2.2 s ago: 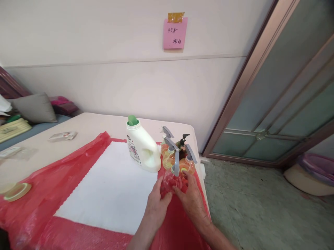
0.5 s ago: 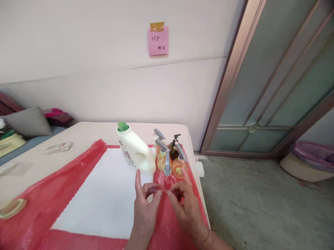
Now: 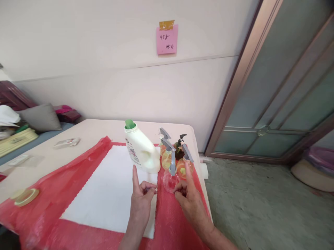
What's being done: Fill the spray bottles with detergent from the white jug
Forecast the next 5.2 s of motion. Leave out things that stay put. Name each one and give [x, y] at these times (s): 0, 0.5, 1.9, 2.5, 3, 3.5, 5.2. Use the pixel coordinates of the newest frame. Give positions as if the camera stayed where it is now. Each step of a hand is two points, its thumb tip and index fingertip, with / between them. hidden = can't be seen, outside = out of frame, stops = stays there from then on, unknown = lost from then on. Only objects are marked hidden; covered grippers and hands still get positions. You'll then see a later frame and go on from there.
white detergent jug: [141, 149] [141, 149] [141, 149] [139, 152] [124, 161] [122, 161] [119, 160]
clear pink bottle: [172, 181] [172, 181] [172, 181] [172, 181] [172, 181] [172, 181] [165, 191]
grey and green spray head: [173, 163] [173, 163] [173, 163] [173, 163] [173, 163] [173, 163] [138, 173]
left hand: [154, 185]/[134, 169] [155, 185]/[135, 169] [120, 176]/[115, 171] [107, 176]/[106, 173] [102, 177]/[100, 175] [108, 172]/[104, 169] [148, 177]/[149, 173]
right hand: [178, 192]/[185, 165] [179, 191]/[185, 165] [156, 200]/[155, 182] [143, 157]/[151, 147] [133, 161]/[134, 157] [129, 165]/[132, 164] [172, 179]/[161, 183]

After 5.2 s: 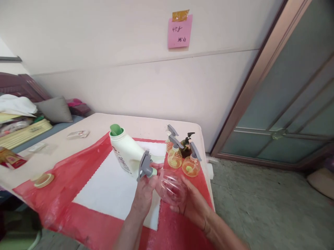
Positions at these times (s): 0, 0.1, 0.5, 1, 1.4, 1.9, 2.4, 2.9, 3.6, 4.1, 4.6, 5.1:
clear pink bottle: [171, 187] [165, 190] [155, 188] [152, 188] [153, 190] [149, 190] [160, 175] [124, 130] [104, 122] [94, 117] [97, 120] [149, 172]
grey and green spray head: [146, 167] [138, 169] [130, 168] [123, 170] [125, 169] [113, 171] [70, 180] [75, 175] [75, 175] [75, 175] [77, 174] [82, 174]
left hand: [156, 172]/[157, 167] [147, 168]/[149, 169] [138, 167]/[144, 169] [131, 166]/[138, 171] [133, 167]/[141, 172] [120, 167]/[129, 173] [69, 177]/[87, 174] [74, 172]/[87, 171] [73, 172]/[84, 172] [70, 172]/[83, 171] [73, 171]/[85, 171] [78, 172]/[90, 171]
right hand: [179, 176]/[167, 178] [173, 178]/[163, 180] [172, 179]/[159, 180] [169, 188]/[163, 173] [170, 181]/[157, 179] [167, 194]/[161, 178] [173, 171]/[166, 163] [134, 124]/[139, 115] [102, 129]/[119, 103] [95, 120]/[103, 94] [96, 123]/[112, 95] [162, 171]/[161, 159]

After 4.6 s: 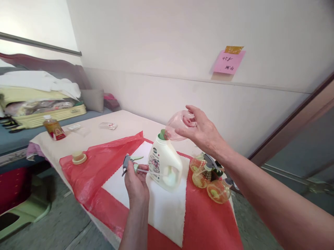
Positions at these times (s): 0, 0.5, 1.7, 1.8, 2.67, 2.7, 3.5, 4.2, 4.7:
clear pink bottle: [180, 126] [198, 184] [215, 205] [216, 206] [207, 209] [207, 211] [204, 206] [204, 207] [202, 209]
grey and green spray head: [129, 164] [136, 165] [192, 177] [192, 177] [190, 177] [191, 177] [186, 176] stops
left hand: [131, 161]/[136, 164] [133, 162]/[139, 164] [173, 178]/[176, 178] [174, 178]/[177, 178] [175, 179]/[178, 179] [176, 179]/[179, 180] [169, 177]/[172, 178] [169, 176]/[173, 179] [171, 177]/[178, 179]
right hand: [177, 128]/[187, 106] [213, 188]/[205, 175] [231, 222]/[215, 192] [233, 223]/[216, 193] [224, 218]/[203, 200] [224, 214]/[201, 201] [220, 231]/[203, 191] [221, 226]/[202, 193] [219, 223]/[197, 197]

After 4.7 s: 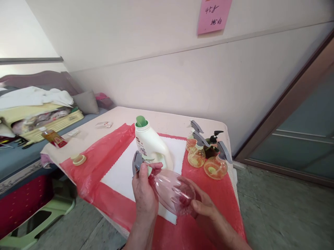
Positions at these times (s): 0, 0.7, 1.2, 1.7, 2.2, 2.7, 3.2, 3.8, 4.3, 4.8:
clear pink bottle: [173, 192] [143, 185] [121, 142] [125, 140] stops
grey and green spray head: [139, 163] [102, 164] [116, 129] stops
smooth yellow bottle: [216, 167] [216, 167] [216, 167] [216, 167] [216, 167] [218, 181] [185, 193] [173, 193] [175, 197] [178, 186]
grey and peach spray head: [225, 152] [225, 152] [225, 152] [225, 152] [225, 152] [232, 158] [158, 170] [139, 170] [145, 170] [114, 168]
left hand: [143, 164]/[154, 165] [139, 181]/[125, 171] [129, 139]/[118, 136] [123, 141]/[108, 140] [176, 167]/[160, 158] [211, 194]/[199, 175] [179, 176]/[179, 172] [151, 168]/[157, 174] [159, 171]/[162, 173] [118, 162]/[127, 164]
right hand: [193, 202]/[180, 179] [189, 199]/[174, 177] [184, 186]/[175, 180] [191, 188]/[181, 181] [226, 168]/[225, 161] [239, 173]/[233, 163] [202, 175]/[186, 177] [174, 210]/[185, 180] [183, 181]/[165, 189] [188, 194]/[186, 177]

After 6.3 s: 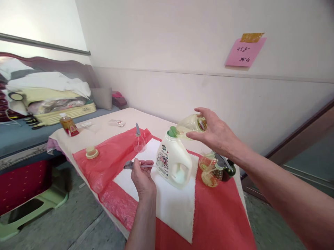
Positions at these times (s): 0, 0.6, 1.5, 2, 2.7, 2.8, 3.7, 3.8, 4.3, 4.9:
smooth yellow bottle: [192, 125] [187, 121] [209, 193] [214, 201] [199, 200] [202, 202] [205, 201] [206, 205] [203, 203] [201, 201]
grey and peach spray head: [130, 165] [132, 164] [159, 166] [198, 178] [191, 178] [192, 177] [193, 176] [196, 177] [192, 176] [190, 177]
left hand: [136, 159]/[142, 163] [137, 159]/[143, 162] [153, 161]/[159, 165] [185, 177]/[192, 176] [183, 176]/[185, 180] [185, 176]/[186, 180] [187, 175]/[191, 178] [190, 177]/[194, 180] [186, 175]/[190, 180] [183, 173]/[187, 179]
right hand: [187, 132]/[194, 110] [182, 123]/[191, 106] [224, 194]/[217, 184] [232, 215]/[226, 193] [216, 222]/[206, 188] [216, 220]/[206, 190] [211, 220]/[213, 191] [222, 205]/[206, 197] [214, 216]/[206, 196] [214, 215]/[207, 191]

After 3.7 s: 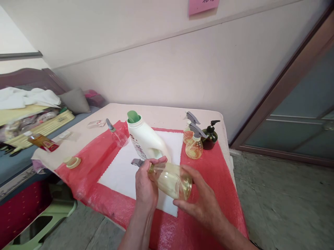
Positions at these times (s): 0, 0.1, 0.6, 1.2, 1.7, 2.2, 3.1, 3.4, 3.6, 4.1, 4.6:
smooth yellow bottle: [172, 181] [174, 184] [170, 183] [169, 182] [170, 185] [169, 186] [108, 152] stops
grey and peach spray head: [138, 163] [139, 164] [136, 165] [135, 165] [140, 159] [140, 158] [96, 141] stops
ribbed yellow spray bottle: [194, 147] [194, 147] [194, 147] [194, 147] [194, 147] [194, 147] [194, 147] [194, 147] [194, 147] [188, 160] [180, 177]
left hand: [149, 160]/[156, 161] [152, 162]/[159, 163] [148, 161]/[155, 164] [145, 160]/[153, 163] [151, 160]/[153, 160] [152, 160]/[155, 159] [108, 143]/[103, 145] unknown
right hand: [176, 199]/[181, 168] [186, 181]/[178, 174] [177, 195]/[177, 174] [176, 193]/[178, 169] [178, 196]/[173, 179] [182, 180]/[169, 186] [173, 194]/[174, 173] [179, 187]/[178, 172] [205, 169]/[201, 169] [236, 161]/[230, 162] [215, 169]/[197, 167]

